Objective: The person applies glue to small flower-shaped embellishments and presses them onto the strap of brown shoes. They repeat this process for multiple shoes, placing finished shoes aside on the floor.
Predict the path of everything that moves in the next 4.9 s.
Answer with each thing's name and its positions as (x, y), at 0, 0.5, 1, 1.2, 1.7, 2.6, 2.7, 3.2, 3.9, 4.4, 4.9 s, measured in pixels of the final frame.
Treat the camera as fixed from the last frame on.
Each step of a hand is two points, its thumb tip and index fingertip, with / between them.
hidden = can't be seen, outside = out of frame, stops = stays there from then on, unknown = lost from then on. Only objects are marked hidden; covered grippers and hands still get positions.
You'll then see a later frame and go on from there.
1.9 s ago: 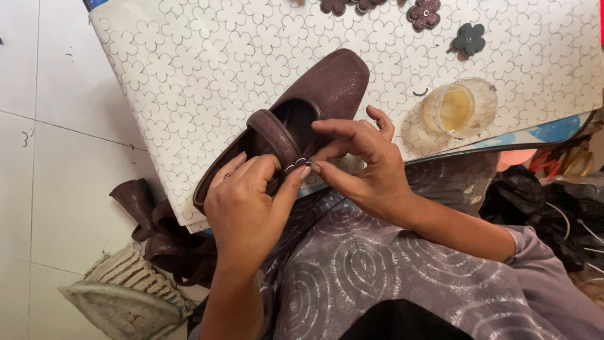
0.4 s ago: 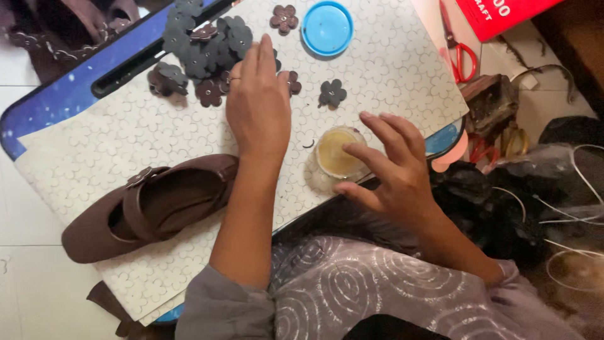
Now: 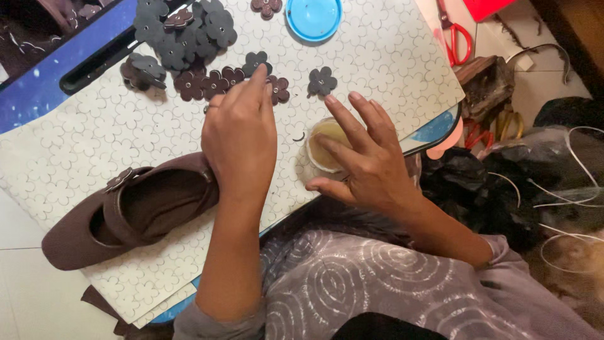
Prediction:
brown flower embellishment: hidden (291, 163) (304, 204) (306, 211) (302, 220) (293, 214) (293, 212) (285, 217) (289, 210) (294, 215) (289, 220)
left hand: (268, 91)/(261, 69) (273, 164)/(237, 122) (292, 214)/(228, 164) (290, 222)/(228, 173) (280, 224)/(222, 179) (274, 221)/(227, 177) (271, 218)/(229, 177) (268, 219)/(224, 176) (274, 218)/(216, 176) (281, 222)/(222, 178) (273, 224)/(216, 181)
right hand: (309, 188)/(323, 141) (330, 195)/(349, 173) (348, 224)/(328, 213) (333, 219)/(315, 208) (327, 220)/(313, 213) (316, 217)/(296, 211) (315, 225)/(292, 220) (320, 181)/(333, 148) (327, 204)/(347, 175) (323, 230)/(303, 220) (314, 236)/(295, 230)

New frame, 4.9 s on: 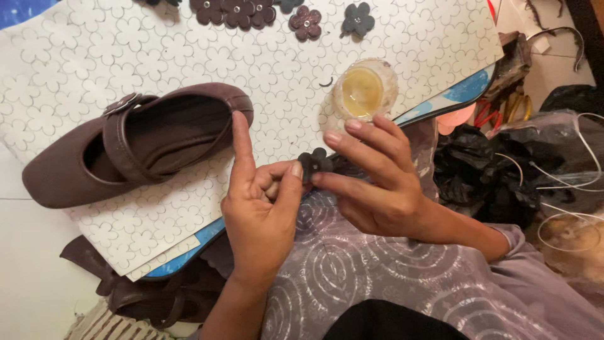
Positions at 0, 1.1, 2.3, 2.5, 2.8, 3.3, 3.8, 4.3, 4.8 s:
brown strap shoe: (138, 145) (161, 187) (137, 221) (138, 223) (135, 224) (175, 226) (178, 194) (159, 203) (138, 188)
brown flower embellishment: (122, 104) (145, 154) (118, 178) (117, 180) (116, 183) (159, 196) (159, 163) (139, 171) (118, 149)
brown flower embellishment: (315, 166) (98, 261) (95, 253) (99, 251) (104, 252) hidden hidden hidden hidden
left hand: (297, 169)/(237, 116) (206, 211)/(177, 209) (210, 218)/(187, 212) (208, 215)/(191, 213) (207, 213)/(191, 220) (245, 225)/(227, 229) (239, 206)/(224, 207) (245, 213)/(221, 212) (211, 190)/(195, 208)
right hand: (341, 186)/(323, 174) (223, 204)/(184, 137) (216, 207)/(166, 151) (218, 209)/(167, 155) (223, 209)/(171, 147) (270, 228)/(230, 197) (246, 205)/(222, 168) (252, 218)/(226, 158) (229, 7)/outside

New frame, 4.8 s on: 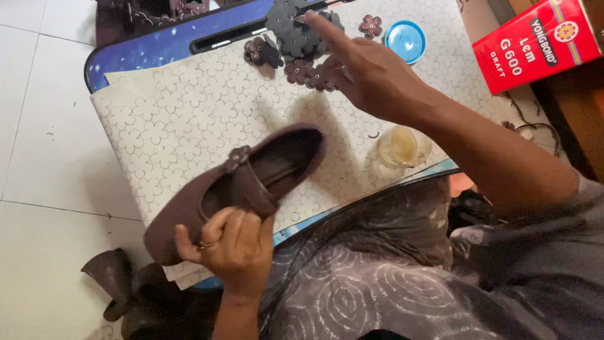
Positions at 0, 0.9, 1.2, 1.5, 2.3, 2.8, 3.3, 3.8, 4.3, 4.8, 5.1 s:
brown strap shoe: (238, 191) (219, 179) (219, 179) (219, 179) (219, 179) (219, 179) (219, 179) (219, 179) (219, 179) (219, 179) (217, 171)
brown flower embellishment: (236, 158) (203, 148) (203, 148) (203, 148) (203, 148) (203, 148) (203, 148) (203, 148) (203, 148) (203, 148) (204, 128)
brown flower embellishment: (316, 76) (333, 211) (312, 199) (312, 202) (339, 205) (343, 213) (338, 212) (335, 212) (325, 223) (275, 177) (257, 166)
left hand: (271, 210)/(258, 223) (328, 199)/(332, 192) (312, 196)/(310, 177) (311, 201)/(307, 181) (333, 210)/(318, 172) (332, 219)/(315, 180) (327, 219)/(310, 182) (323, 215)/(307, 180) (310, 223)/(300, 186) (233, 203)/(212, 187) (233, 169)/(200, 132)
right hand: (321, 75)/(308, 12) (357, 228)/(358, 184) (366, 189)/(383, 157) (355, 189)/(373, 160) (376, 224)/(366, 210) (368, 216)/(359, 206) (372, 219)/(360, 209) (366, 238)/(351, 227) (335, 209)/(333, 191) (290, 175)/(266, 122) (267, 158)/(228, 103)

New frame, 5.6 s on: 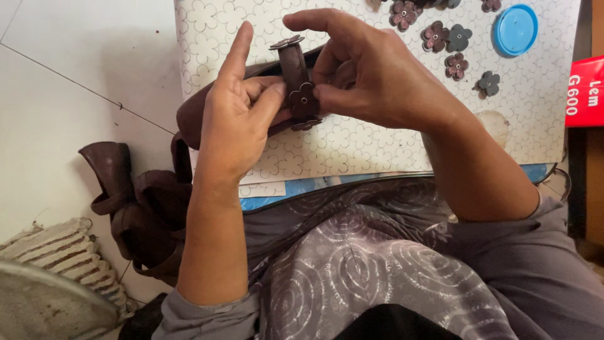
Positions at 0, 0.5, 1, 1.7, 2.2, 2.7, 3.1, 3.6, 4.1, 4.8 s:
brown strap shoe: (274, 96) (272, 97) (271, 97) (276, 95) (273, 95) (254, 102) (277, 103) stops
brown flower embellishment: (287, 42) (286, 44) (285, 46) (278, 53) (269, 59) (251, 66) (279, 63) stops
brown flower embellishment: (307, 124) (306, 125) (305, 126) (298, 131) (288, 136) (265, 142) (297, 138) stops
brown flower embellishment: (303, 100) (301, 100) (300, 102) (287, 110) (274, 116) (252, 123) (287, 119) stops
brown flower embellishment: (435, 37) (435, 37) (435, 37) (435, 37) (435, 37) (435, 37) (435, 37) (433, 54) (449, 153) (445, 175)
left hand: (279, 85)/(244, 22) (298, 100)/(237, 22) (297, 101)/(240, 24) (295, 109)/(243, 38) (278, 115)/(237, 45) (251, 124)/(191, 59) (406, 83)/(417, 44) (400, 62)/(405, 49) (404, 150)/(402, 112) (401, 171)/(397, 124)
right hand: (320, 91)/(294, 15) (314, 96)/(288, 19) (323, 94)/(321, 13) (395, 171)/(412, 120) (374, 170)/(387, 119) (428, 193)/(471, 150) (425, 169)/(451, 142) (424, 175)/(443, 158) (458, 212)/(450, 192) (429, 192)/(434, 174)

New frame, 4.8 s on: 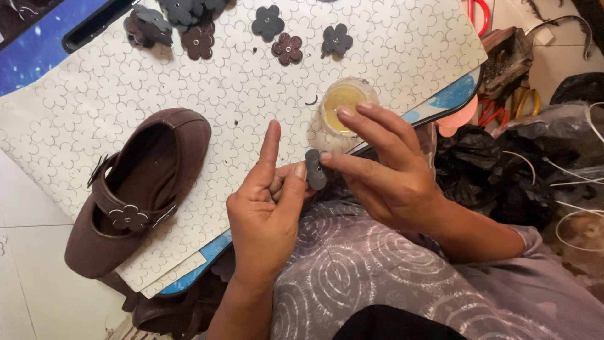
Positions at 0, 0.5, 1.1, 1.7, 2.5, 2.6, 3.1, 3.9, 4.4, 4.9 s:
brown strap shoe: (139, 193) (139, 193) (139, 193) (139, 193) (145, 198) (144, 198) (152, 196) (157, 191) (145, 194) (178, 190)
brown flower embellishment: (97, 171) (97, 171) (97, 171) (97, 171) (138, 179) (139, 180) (150, 181) (155, 178) (126, 170) (159, 161)
brown flower embellishment: (165, 215) (165, 215) (165, 215) (165, 215) hidden hidden hidden hidden (182, 213) (207, 198)
brown flower embellishment: (128, 218) (128, 218) (128, 218) (128, 218) hidden hidden hidden (185, 218) (158, 204) hidden
brown flower embellishment: (315, 169) (310, 167) (294, 185) (222, 204) (164, 217) (166, 211) (171, 212) (170, 206) (149, 189) (172, 183)
left hand: (300, 170)/(273, 125) (295, 167)/(267, 124) (280, 180)/(258, 137) (121, 203)/(106, 195) (154, 201)/(111, 174) (151, 205)/(109, 178) (164, 203)/(114, 178) (192, 190)/(103, 178) (163, 184)/(101, 153) (186, 174)/(132, 144)
right hand: (347, 170)/(329, 158) (341, 178)/(322, 166) (323, 172)/(318, 166) (264, 182)/(241, 152) (198, 189)/(163, 142) (201, 189)/(172, 136) (211, 187)/(189, 135) (205, 191)/(178, 141) (205, 213)/(164, 139) (218, 202)/(190, 120)

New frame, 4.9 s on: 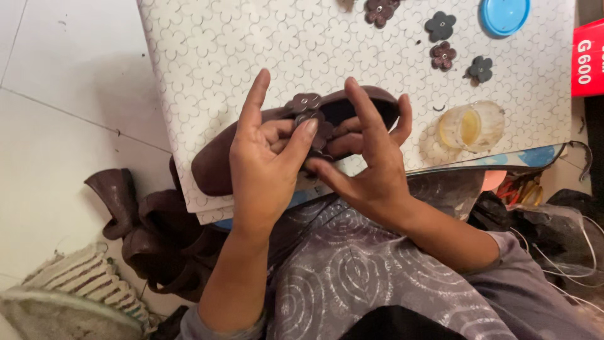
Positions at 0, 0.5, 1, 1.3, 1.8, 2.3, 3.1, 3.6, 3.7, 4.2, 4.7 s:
brown strap shoe: (294, 137) (298, 149) (302, 156) (301, 157) (301, 155) (300, 153) (291, 134) (290, 133) (290, 134) (290, 137) (285, 139)
brown flower embellishment: (304, 102) (312, 128) (320, 150) (319, 149) (317, 146) (310, 130) (296, 100) (295, 96) (295, 93) (294, 96) (289, 102)
brown flower embellishment: (320, 156) (325, 187) hidden hidden hidden hidden hidden hidden hidden hidden (302, 165)
brown flower embellishment: (312, 127) (321, 165) (326, 181) (325, 178) (325, 177) (316, 157) (300, 122) (303, 115) (304, 111) (301, 115) (291, 123)
left hand: (308, 126)/(262, 75) (317, 160)/(269, 103) (321, 180)/(269, 121) (322, 179)/(283, 123) (319, 175)/(265, 119) (315, 176)/(244, 117) (297, 150)/(254, 89) (304, 152)/(264, 86) (304, 151)/(265, 82) (323, 153)/(268, 76) (321, 164)/(251, 83)
right hand: (310, 165)/(359, 80) (363, 130)/(414, 58) (369, 152)/(417, 87) (342, 155)/(348, 119) (412, 113)/(487, 78) (318, 170)/(301, 156) (311, 166)/(357, 88) (313, 154)/(361, 69) (311, 174)/(357, 75) (310, 173)/(349, 91) (330, 152)/(335, 106)

